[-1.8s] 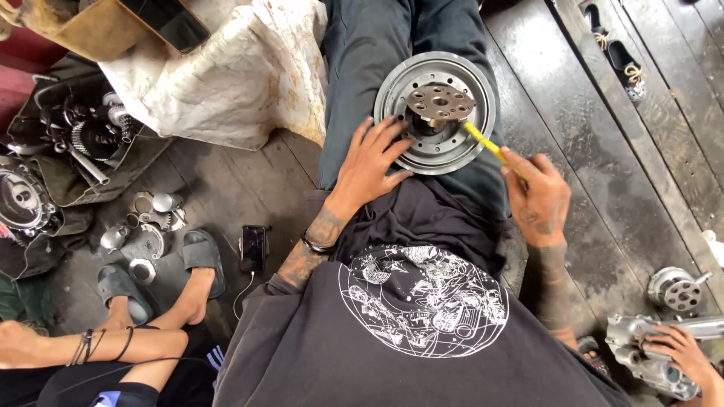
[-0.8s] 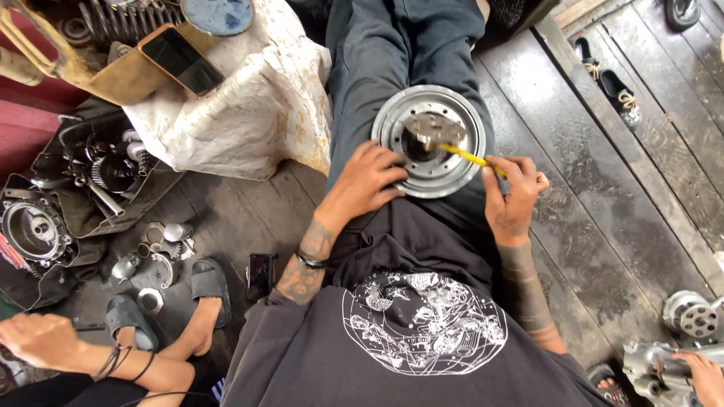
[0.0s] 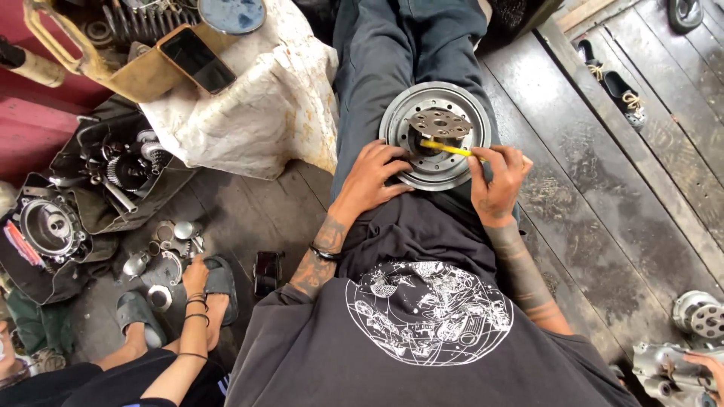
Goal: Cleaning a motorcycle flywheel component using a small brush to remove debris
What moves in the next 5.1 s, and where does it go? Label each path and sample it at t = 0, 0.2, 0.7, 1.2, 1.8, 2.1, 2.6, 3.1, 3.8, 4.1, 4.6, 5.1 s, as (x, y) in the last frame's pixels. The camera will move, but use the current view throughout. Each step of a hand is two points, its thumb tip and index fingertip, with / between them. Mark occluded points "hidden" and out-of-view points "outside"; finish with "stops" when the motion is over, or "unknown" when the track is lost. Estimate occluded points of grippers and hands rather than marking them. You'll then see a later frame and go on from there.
yellow toothbrush: (466, 153) (491, 150) (474, 151) (474, 153) (502, 148) (507, 145) (495, 123) (461, 112) (457, 102) (501, 115) (450, 107) (486, 113)
right hand: (470, 156)/(473, 151) (485, 151)/(491, 148) (476, 152)/(480, 150) (480, 154)/(484, 154) (500, 140)/(507, 141) (515, 137)/(525, 143) (489, 118)/(499, 120) (449, 113)/(480, 104) (443, 97)/(473, 96) (486, 104)/(522, 115) (439, 107)/(469, 102) (473, 111)/(501, 115)

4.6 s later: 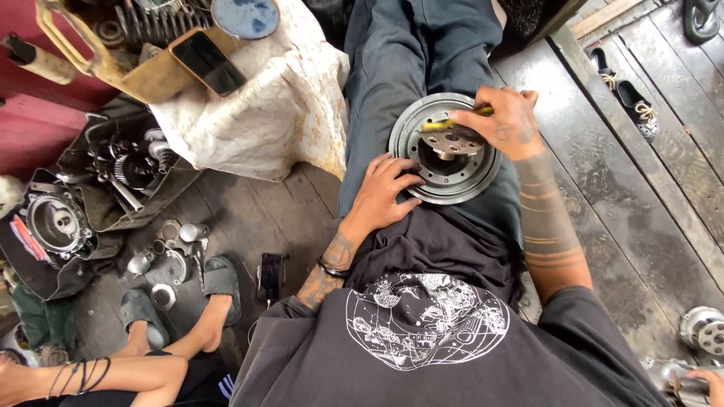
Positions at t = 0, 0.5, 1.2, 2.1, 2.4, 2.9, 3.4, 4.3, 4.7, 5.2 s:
yellow toothbrush: (464, 118) (500, 125) (468, 128) (500, 128) (510, 126) (500, 136) (503, 137) (497, 130) (482, 134) (482, 126)
right hand: (453, 118)/(483, 114) (488, 122)/(516, 127) (456, 132)/(473, 126) (487, 123)/(506, 132) (495, 122)/(523, 137) (489, 134)/(506, 136) (492, 135)/(506, 138) (484, 127)/(508, 130) (469, 133)/(490, 131) (471, 122)/(493, 126)

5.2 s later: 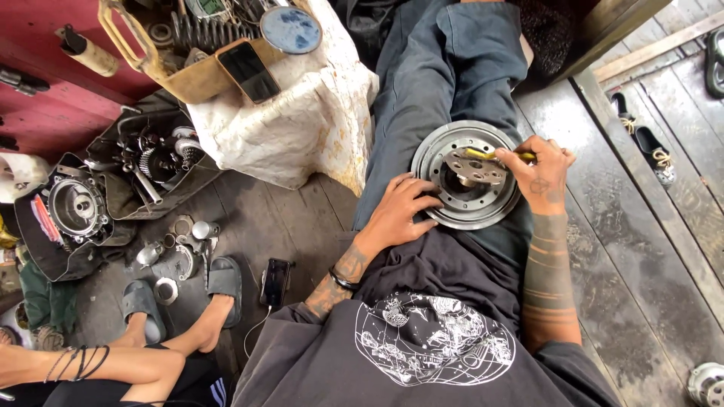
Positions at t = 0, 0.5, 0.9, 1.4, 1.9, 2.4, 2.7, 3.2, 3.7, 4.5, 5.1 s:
yellow toothbrush: (505, 156) (499, 165) (510, 163) (520, 167) (516, 169) (520, 164) (520, 164) (512, 167) (506, 165) (508, 160) (499, 155)
right hand: (495, 151)/(516, 157) (485, 166)/(501, 164) (497, 158)/(515, 164) (509, 162)/(525, 166) (507, 164)/(522, 166) (510, 161)/(526, 166) (509, 158)/(526, 164) (503, 160)/(516, 166) (497, 161)/(518, 172) (497, 154)/(520, 160) (489, 152)/(511, 156)

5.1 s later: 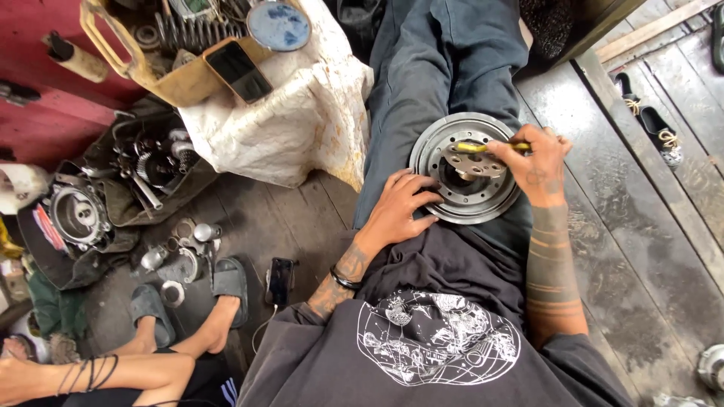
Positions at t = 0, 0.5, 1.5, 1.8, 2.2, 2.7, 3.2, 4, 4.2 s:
yellow toothbrush: (498, 147) (488, 151) (475, 151) (480, 150) (471, 152) (478, 152) (500, 143) (504, 144) (500, 158)
right hand: (488, 144)/(511, 147) (478, 151)/(497, 148) (464, 154)/(482, 149) (470, 149)/(490, 150) (463, 150)/(483, 149) (470, 152)/(492, 148) (491, 143)/(517, 142) (497, 142)/(523, 147) (490, 157)/(512, 156)

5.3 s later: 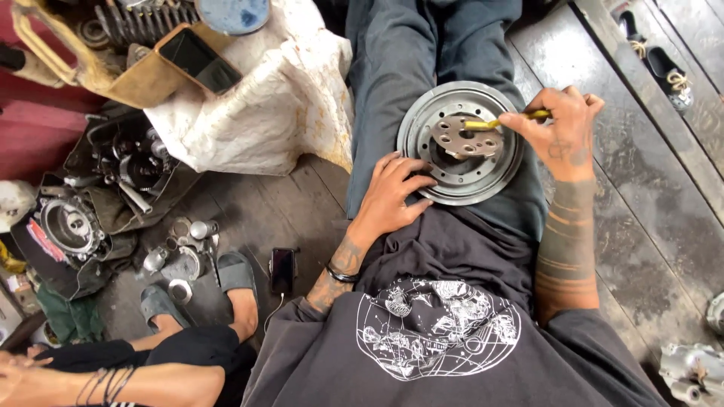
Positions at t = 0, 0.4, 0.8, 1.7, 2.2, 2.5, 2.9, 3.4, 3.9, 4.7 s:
yellow toothbrush: (509, 120) (487, 104) (473, 124) (522, 129) (531, 143) (538, 166) (547, 164) (525, 173) (505, 184) (518, 165)
right hand: (497, 120)/(532, 126) (479, 103)/(507, 104) (466, 123)/(488, 119) (513, 126)/(532, 127) (527, 137)/(543, 143) (525, 166)/(550, 168) (529, 167)/(559, 168) (508, 171)/(535, 173) (483, 185)/(512, 181) (495, 165)/(530, 165)

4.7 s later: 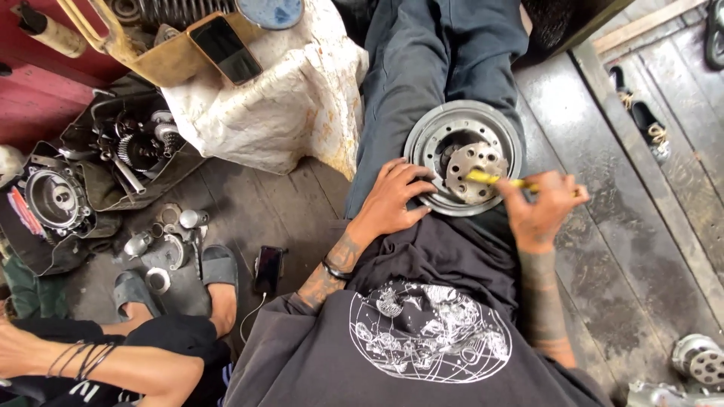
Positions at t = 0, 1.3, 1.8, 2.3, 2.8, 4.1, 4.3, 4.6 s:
yellow toothbrush: (514, 183) (522, 180) (506, 196) (498, 200) (511, 191) (520, 183) (503, 195) (506, 193)
right hand: (493, 182)/(524, 185) (507, 175)/(535, 183) (489, 195)/(515, 197) (479, 199)/(508, 202) (492, 188)/(520, 194) (502, 180)/(530, 189) (483, 192)/(511, 200) (487, 189)/(515, 196)

